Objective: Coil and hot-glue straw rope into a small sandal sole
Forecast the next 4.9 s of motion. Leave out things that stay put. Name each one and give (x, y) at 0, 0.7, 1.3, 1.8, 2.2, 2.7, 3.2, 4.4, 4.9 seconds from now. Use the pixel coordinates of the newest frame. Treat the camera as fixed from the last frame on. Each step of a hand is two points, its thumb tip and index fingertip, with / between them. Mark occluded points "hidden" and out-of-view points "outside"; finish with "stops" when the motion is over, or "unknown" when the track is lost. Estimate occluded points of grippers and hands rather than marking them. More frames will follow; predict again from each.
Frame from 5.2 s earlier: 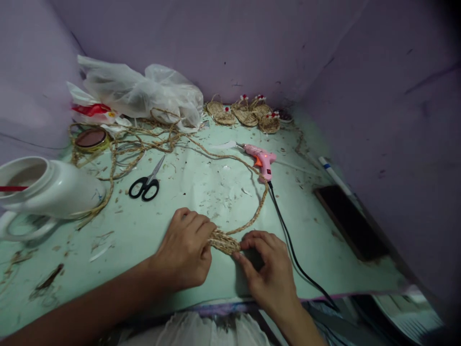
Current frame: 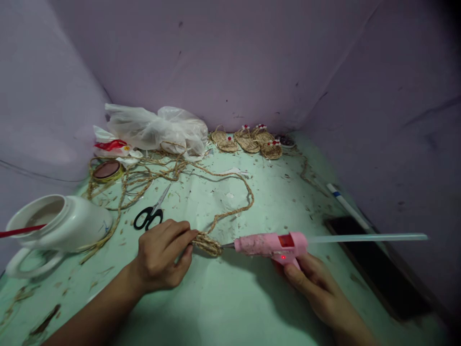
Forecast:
pink hot glue gun: (277, 246) (275, 248) (272, 249) (295, 212) (284, 188) (284, 196) stops
coiled straw rope sole: (204, 244) (202, 240) (203, 238) (193, 244) (188, 259) (191, 264) (182, 254) (174, 271) (194, 267)
left hand: (188, 244)/(196, 235) (188, 240)/(195, 230) (188, 240)/(195, 230) (183, 246)/(190, 233) (173, 259)/(188, 251) (170, 265)/(185, 260) (164, 258)/(179, 245) (158, 260)/(179, 253) (181, 260)/(192, 248)
right hand: (283, 262)/(282, 277) (285, 266)/(284, 279) (283, 266)/(281, 280) (303, 226)/(295, 237) (279, 195)/(282, 201) (225, 220)/(205, 214) (243, 254)/(232, 233) (240, 280)/(226, 279) (234, 215)/(223, 208)

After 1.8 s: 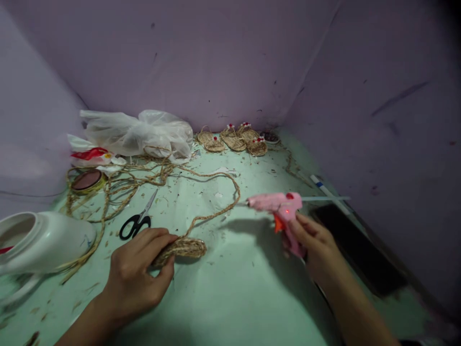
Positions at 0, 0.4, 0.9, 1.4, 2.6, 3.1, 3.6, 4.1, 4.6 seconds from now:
pink hot glue gun: (281, 206) (270, 184) (272, 191) stops
coiled straw rope sole: (181, 249) (177, 266) (180, 270) (170, 261) (164, 280) (185, 272) (177, 282) (184, 276) (186, 271)
loose braided straw rope: (237, 197) (237, 197) (237, 197) (237, 197) (237, 197) (237, 197) (246, 210) (252, 224) (253, 231)
left hand: (171, 252)/(177, 238) (162, 267)/(176, 257) (158, 273)/(174, 267) (151, 267)/(167, 251) (146, 270)/(168, 260) (170, 267)/(182, 253) (160, 279)/(174, 275) (170, 277)/(179, 273) (170, 273)/(180, 270)
right hand: (286, 219)/(281, 230) (265, 191)/(268, 196) (214, 221)/(194, 217) (233, 253)/(221, 234) (229, 279)/(215, 281) (220, 215)/(208, 210) (193, 262)/(190, 264) (218, 268)/(202, 279) (210, 271)/(202, 267)

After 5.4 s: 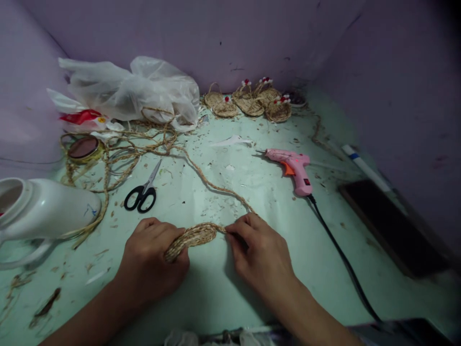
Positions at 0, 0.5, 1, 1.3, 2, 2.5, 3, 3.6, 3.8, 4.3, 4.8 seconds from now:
loose braided straw rope: (240, 199) (239, 199) (240, 199) (240, 201) (233, 199) (229, 199) (227, 198) (232, 201) (231, 201) (232, 201) (228, 200)
left hand: (183, 242)/(188, 237) (182, 241)/(187, 235) (182, 243)/(186, 238) (185, 247)/(188, 247) (189, 248)/(192, 240) stops
right hand: (234, 235)/(225, 234) (231, 234)/(225, 235) (226, 240)/(217, 243) (224, 243)/(214, 244) (230, 236)/(226, 244) (206, 239)/(198, 231) (213, 238)/(201, 229) (203, 242)/(192, 230) (202, 239)/(193, 229) (202, 240)/(194, 232) (197, 239)/(186, 238)

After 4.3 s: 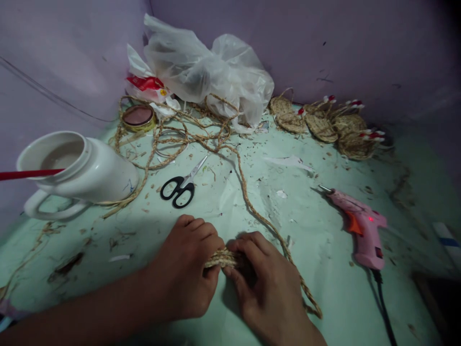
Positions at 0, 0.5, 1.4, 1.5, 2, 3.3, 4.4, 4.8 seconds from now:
coiled straw rope sole: (223, 259) (221, 255) (224, 249) (224, 250) (220, 255) (209, 259) (232, 259) (219, 226)
loose braided straw rope: (274, 232) (272, 232) (263, 228) (263, 229) (265, 236) (269, 243) (309, 204) (309, 204)
left hand: (214, 262)/(220, 262) (214, 261)/(219, 261) (209, 273)/(214, 274) (209, 271)/(214, 270) (209, 266)/(211, 269) (204, 261)/(211, 266) (218, 267)/(226, 255) (220, 238)/(213, 222)
right hand: (233, 266)/(227, 253) (234, 269)/(219, 258) (223, 265)/(215, 258) (223, 264)/(215, 258) (226, 265)/(218, 265) (225, 269)/(209, 271) (318, 246)/(322, 232) (248, 295)/(245, 261)

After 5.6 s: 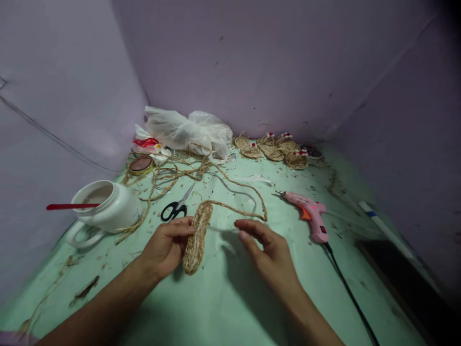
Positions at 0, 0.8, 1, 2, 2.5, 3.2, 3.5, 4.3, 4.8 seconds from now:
pink hot glue gun: (309, 208) (309, 207) (306, 209) (279, 228) (280, 227) (279, 227) (277, 229) (275, 233) (274, 234)
coiled straw rope sole: (197, 237) (212, 255) (212, 250) (213, 246) (214, 246) (213, 244) (213, 243) (212, 239) (213, 239)
left hand: (197, 231)/(198, 224) (213, 248)/(217, 246) (213, 245)/(215, 245) (215, 246)/(216, 245) (215, 247)/(216, 246) (213, 242)/(214, 243) (214, 241)/(216, 238) (214, 237)/(217, 232) (213, 235)/(217, 231)
right hand: (239, 231)/(234, 224) (306, 221)/(318, 228) unknown

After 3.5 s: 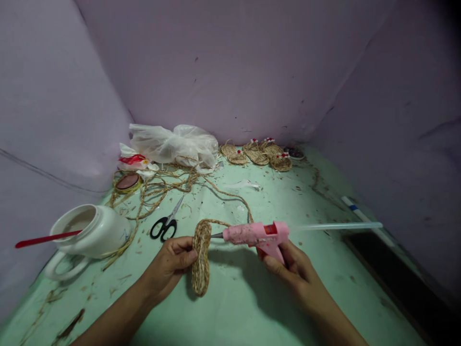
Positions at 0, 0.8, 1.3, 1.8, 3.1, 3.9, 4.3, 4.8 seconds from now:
pink hot glue gun: (262, 235) (259, 240) (258, 242) (257, 244) (257, 245) (254, 250) (253, 257) (294, 200)
coiled straw rope sole: (201, 258) (200, 253) (201, 253) (201, 253) (199, 248) (197, 247) (196, 247) (196, 253)
left hand: (201, 256)/(206, 252) (201, 252)/(206, 245) (201, 250)/(206, 244) (201, 250)/(206, 244) (200, 246)/(204, 242) (198, 244)/(202, 238) (198, 245)/(202, 238) (196, 249)/(201, 242)
right hand: (263, 255)/(261, 255) (260, 259)/(255, 256) (260, 261)/(252, 255) (259, 263)/(248, 253) (260, 264)/(258, 265) (260, 270)/(257, 270) (263, 278)/(258, 278) (287, 204)/(288, 212)

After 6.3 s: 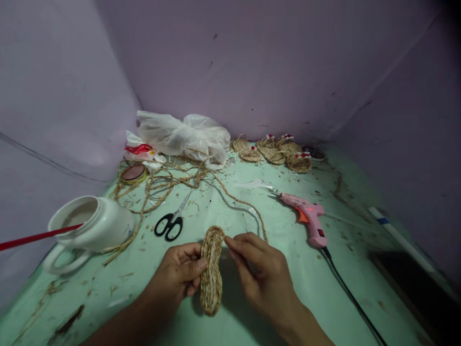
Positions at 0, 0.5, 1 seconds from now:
coiled straw rope sole: (211, 271) (218, 284) (217, 287)
loose braided straw rope: (259, 217) (252, 228) (252, 228)
left hand: (213, 259)/(211, 263) (201, 270)/(201, 239) (202, 276)/(212, 276)
right hand: (236, 253)/(220, 243) (233, 262)/(216, 254) (231, 269)/(218, 263)

